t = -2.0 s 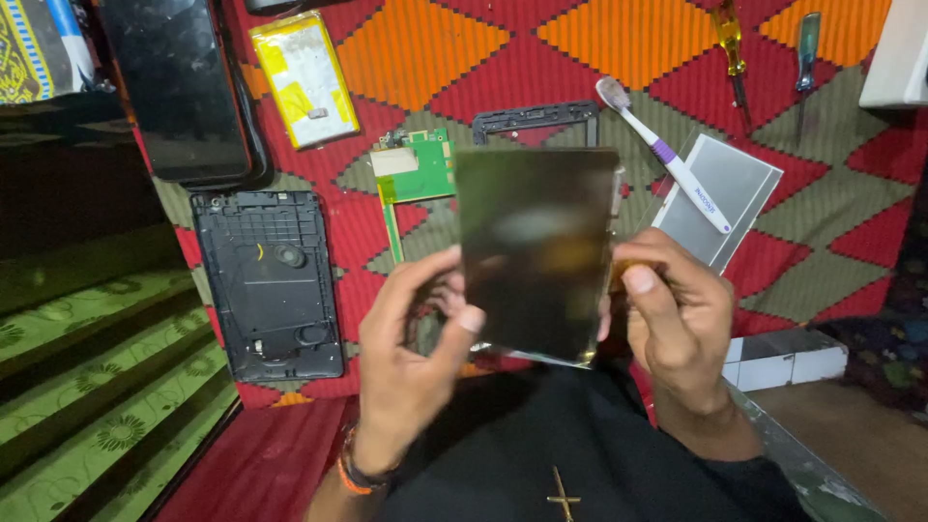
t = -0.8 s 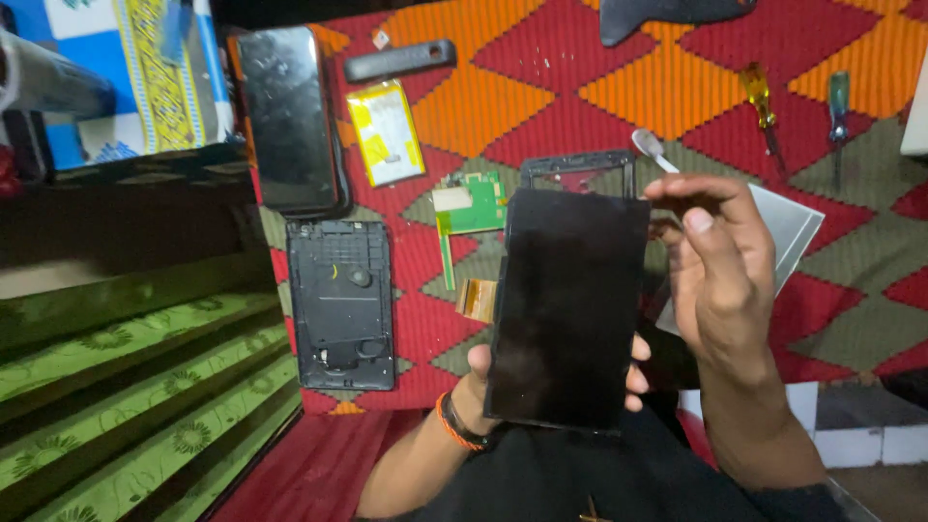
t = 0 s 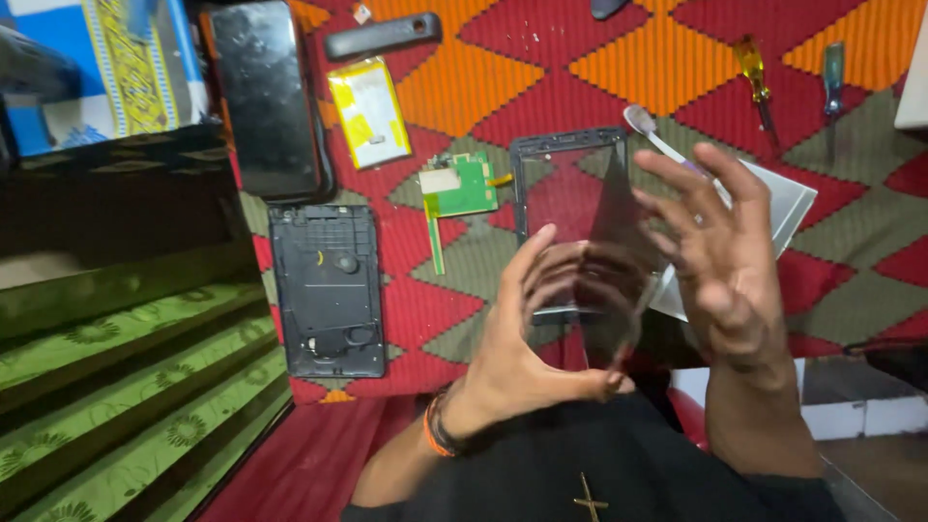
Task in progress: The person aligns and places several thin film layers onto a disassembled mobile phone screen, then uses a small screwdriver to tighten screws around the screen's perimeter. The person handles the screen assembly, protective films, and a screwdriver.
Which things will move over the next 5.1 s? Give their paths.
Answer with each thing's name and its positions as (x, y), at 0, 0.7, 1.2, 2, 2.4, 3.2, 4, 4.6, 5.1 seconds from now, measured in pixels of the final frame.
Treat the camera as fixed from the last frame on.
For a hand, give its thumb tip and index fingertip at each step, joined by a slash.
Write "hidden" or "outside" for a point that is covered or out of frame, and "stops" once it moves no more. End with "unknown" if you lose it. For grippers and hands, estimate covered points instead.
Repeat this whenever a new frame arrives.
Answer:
black LCD panel with orange flex cable: (615, 261) (582, 238) (579, 239) (588, 232) stops
left hand: (617, 394)/(544, 232) (600, 322)/(494, 237) (598, 309)/(498, 238) (590, 350)/(550, 260) (557, 329)/(549, 265) (554, 328)/(545, 265) (552, 328)/(540, 261) stops
right hand: (711, 290)/(706, 150) (684, 305)/(715, 269) (623, 304)/(633, 283) (657, 233)/(668, 230) (653, 237)/(667, 230) (653, 241)/(665, 232) (647, 244)/(657, 239) (647, 242)/(657, 239) (654, 245)/(656, 221)

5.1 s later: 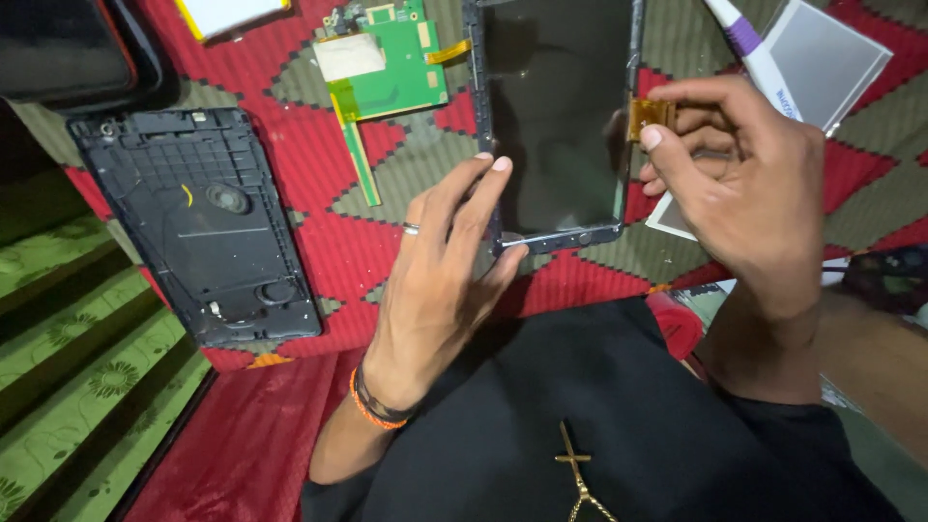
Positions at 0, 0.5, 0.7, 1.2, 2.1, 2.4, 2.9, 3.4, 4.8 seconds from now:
black LCD panel with orange flex cable: (557, 110) (557, 114) (557, 111) (560, 107) (575, 94) stops
white and purple toothbrush: (742, 38) (742, 38) (742, 38) (742, 38) outside outside stops
frosted translucent film: (815, 73) (815, 73) (815, 73) (815, 73) (815, 73) (815, 73) (857, 132) (876, 151) (889, 180)
left hand: (519, 257)/(503, 162) (516, 258)/(505, 158) (518, 258)/(508, 158) (521, 257)/(512, 155) (529, 250)/(523, 172) (617, 272)/(671, 221) (660, 246)/(691, 201) (664, 250)/(694, 207) (757, 184)/(789, 122)
right hand: (654, 126)/(659, 88) (646, 125)/(673, 77) (650, 119)/(654, 87) (742, 120)/(765, 87) (886, 63)/(913, 38) (880, 112)/(907, 81) (927, 89)/(899, 69) outside (913, 117)/outside

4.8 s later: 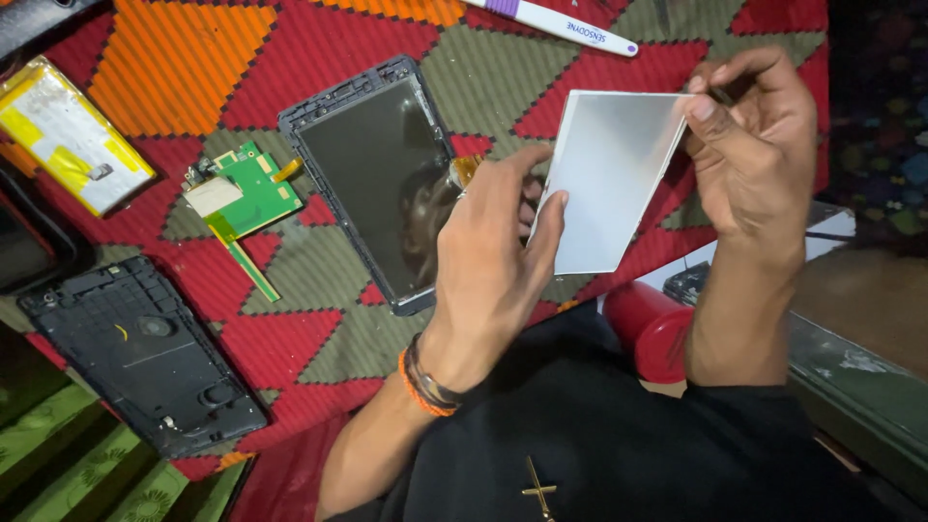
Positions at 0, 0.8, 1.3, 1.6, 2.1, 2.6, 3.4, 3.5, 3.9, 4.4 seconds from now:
white and purple toothbrush: (534, 15) (534, 15) (534, 15) (534, 15) (534, 15) (481, 6) (392, 58) stops
frosted translucent film: (610, 180) (614, 188) (530, 157) (466, 171) (340, 196) (299, 196) (374, 165) (392, 178) (356, 154) (339, 169)
left hand: (558, 200)/(550, 148) (571, 192)/(559, 148) (458, 192)/(418, 138) (508, 299)/(357, 145) (182, 305)/(226, 142) (144, 280)/(184, 145) (262, 245)/(316, 170) (289, 240)/(325, 161) (230, 256)/(279, 149) (199, 265)/(236, 145)
right hand: (698, 98)/(722, 87) (730, 89)/(722, 66) (611, 179)/(626, 144) (499, 256)/(499, 197) (396, 239)/(377, 207) (531, 33)/(536, 20) (307, 300)/(219, 169) (298, 255)/(220, 106) (352, 355)/(271, 234) (349, 390)/(281, 265)

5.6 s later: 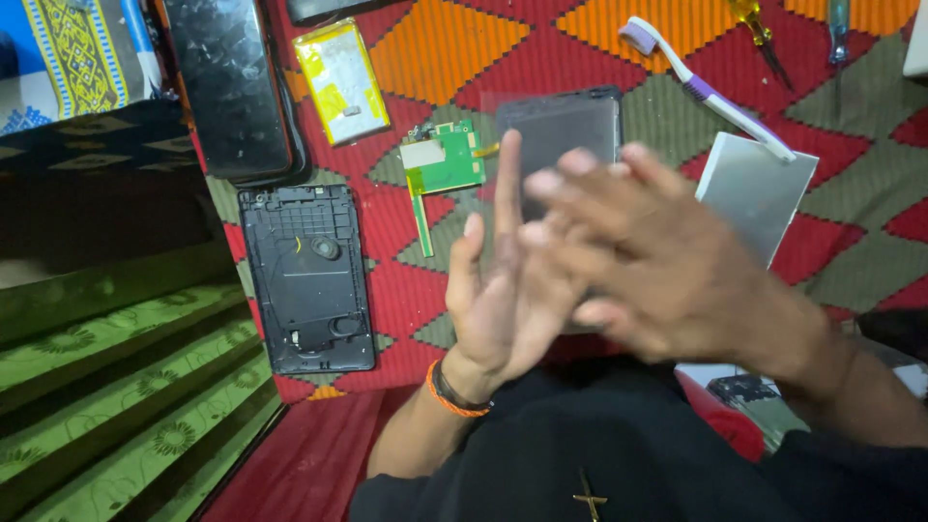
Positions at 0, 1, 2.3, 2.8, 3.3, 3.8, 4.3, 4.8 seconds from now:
frosted translucent film: (551, 203) (539, 247) (582, 228) (567, 199) (574, 229) (574, 219) (564, 208) (564, 203)
left hand: (465, 212)/(524, 143) (460, 245)/(550, 162) (523, 290)/(588, 210) (500, 242)/(544, 176) (525, 247)/(549, 202) (545, 311)/(503, 220) (543, 310)/(536, 218) (536, 299)/(533, 220)
right hand: (584, 308)/(532, 232) (507, 286)/(505, 158) (680, 79)/(689, 45) (610, 221)/(632, 159) (607, 326)/(614, 294) (605, 314)/(612, 290) (590, 304)/(596, 281) (592, 305)/(596, 284)

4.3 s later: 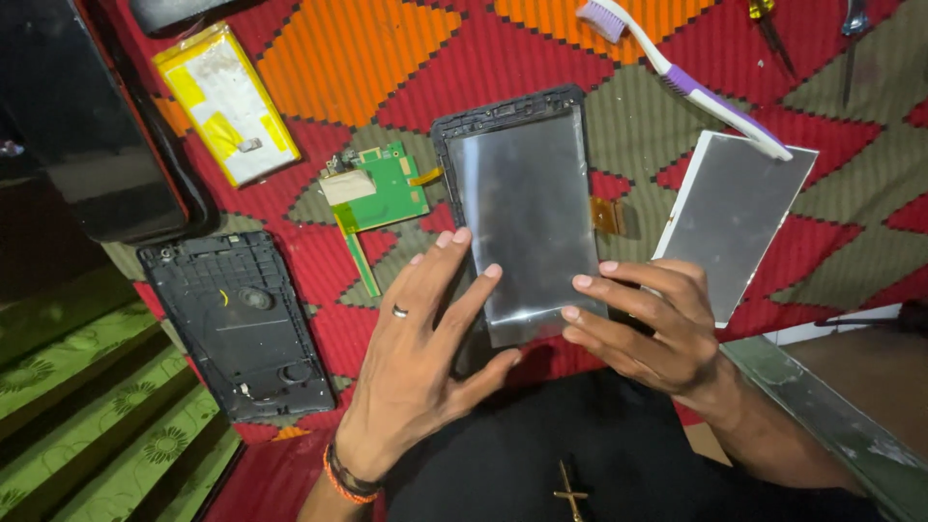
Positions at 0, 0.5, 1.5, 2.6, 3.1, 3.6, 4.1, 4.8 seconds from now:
left hand: (510, 357)/(492, 266) (502, 344)/(489, 267) (497, 335)/(489, 264) stops
right hand: (564, 334)/(569, 316) (567, 328)/(569, 313) (567, 323)/(566, 306) (571, 328)/(575, 309) (571, 327)/(570, 308) (575, 322)/(572, 305) (558, 317)/(550, 291) (608, 305)/(606, 295)

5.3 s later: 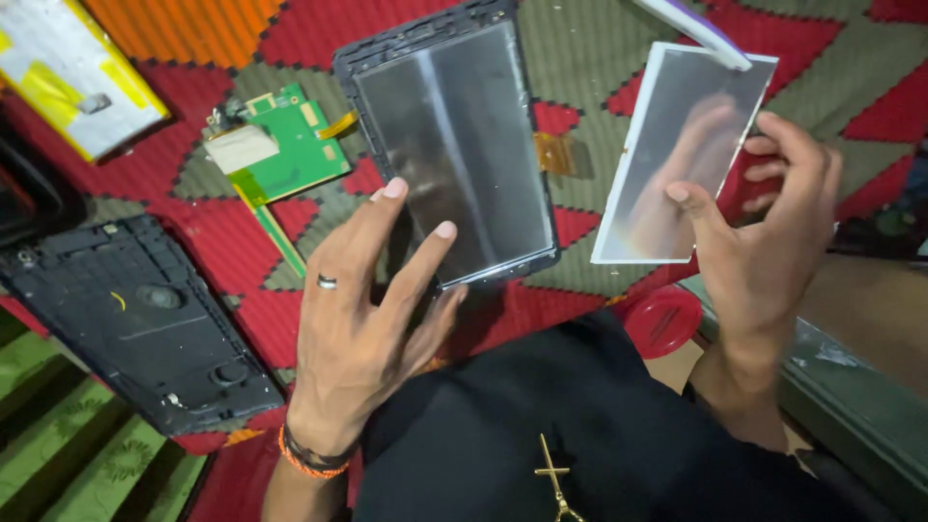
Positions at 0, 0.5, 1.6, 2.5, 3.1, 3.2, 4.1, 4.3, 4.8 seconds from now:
white and purple toothbrush: (687, 25) outside stops
shiny reflective prism film: (686, 157) (686, 157) (715, 157) (627, 268) (467, 295) (466, 267) outside outside (438, 140)
left hand: (450, 287)/(447, 227) (441, 289)/(433, 241) (488, 303)/(501, 268) (505, 312)/(506, 256) (444, 345)/(532, 284) (423, 315)/(528, 253) (332, 288)/(287, 254) (324, 285)/(281, 257) (324, 282)/(283, 254)
right hand: (676, 190)/(772, 130) (757, 68)/(761, 37) (707, 163)/(781, 67) (802, 244)/(706, 74) (520, 245)/(466, 139) (517, 228)/(478, 131) (735, 17)/outside (627, 39)/outside (589, 174)/(598, 126)

